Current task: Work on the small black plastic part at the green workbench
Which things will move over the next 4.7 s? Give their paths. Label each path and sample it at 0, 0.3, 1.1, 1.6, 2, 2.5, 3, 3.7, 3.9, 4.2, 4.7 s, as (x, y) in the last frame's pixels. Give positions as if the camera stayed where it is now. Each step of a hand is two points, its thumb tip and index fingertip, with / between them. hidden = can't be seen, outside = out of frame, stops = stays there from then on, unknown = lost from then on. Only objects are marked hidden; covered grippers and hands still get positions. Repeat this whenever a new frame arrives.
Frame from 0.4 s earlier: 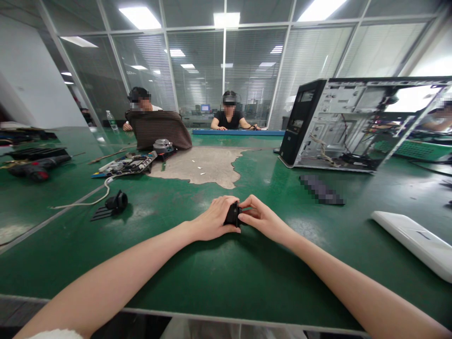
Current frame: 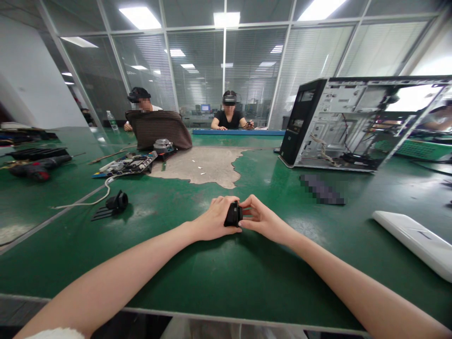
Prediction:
left hand: (241, 231)/(242, 201) (240, 229)/(241, 205) (240, 227)/(241, 204) (240, 228)/(241, 204) (239, 227)/(240, 203) (240, 228)/(240, 204) (240, 228)/(239, 203) (240, 227)/(239, 204) (240, 227)/(238, 204) (243, 231)/(240, 202) (232, 225)/(239, 200)
right hand: (240, 224)/(244, 212) (240, 217)/(243, 211) (239, 218)/(241, 207) (239, 215)/(242, 208) (240, 215)/(244, 210) (241, 214)/(244, 210) (240, 215)/(245, 210) (243, 219)/(245, 206) (241, 216)/(245, 206) (236, 217)/(240, 208) (236, 220)/(242, 209)

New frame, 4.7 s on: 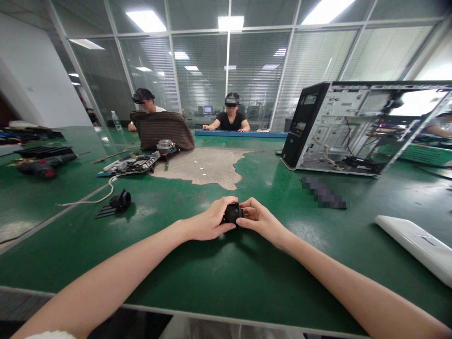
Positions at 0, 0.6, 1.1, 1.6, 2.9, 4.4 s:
left hand: (233, 226)/(240, 201) (240, 227)/(245, 199) (243, 233)/(243, 203) stops

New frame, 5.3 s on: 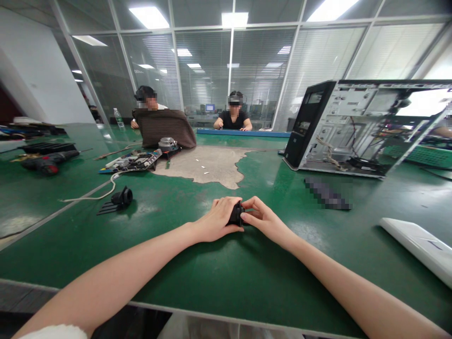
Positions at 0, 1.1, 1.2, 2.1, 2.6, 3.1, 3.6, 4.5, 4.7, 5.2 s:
right hand: (241, 215)/(243, 209) (242, 217)/(243, 211) (242, 217)/(241, 208) (241, 225)/(242, 216) (243, 220)/(241, 211) (243, 218)/(240, 210) (239, 210)/(240, 207) (240, 217)/(242, 209) (240, 211)/(241, 207) (241, 212)/(243, 209)

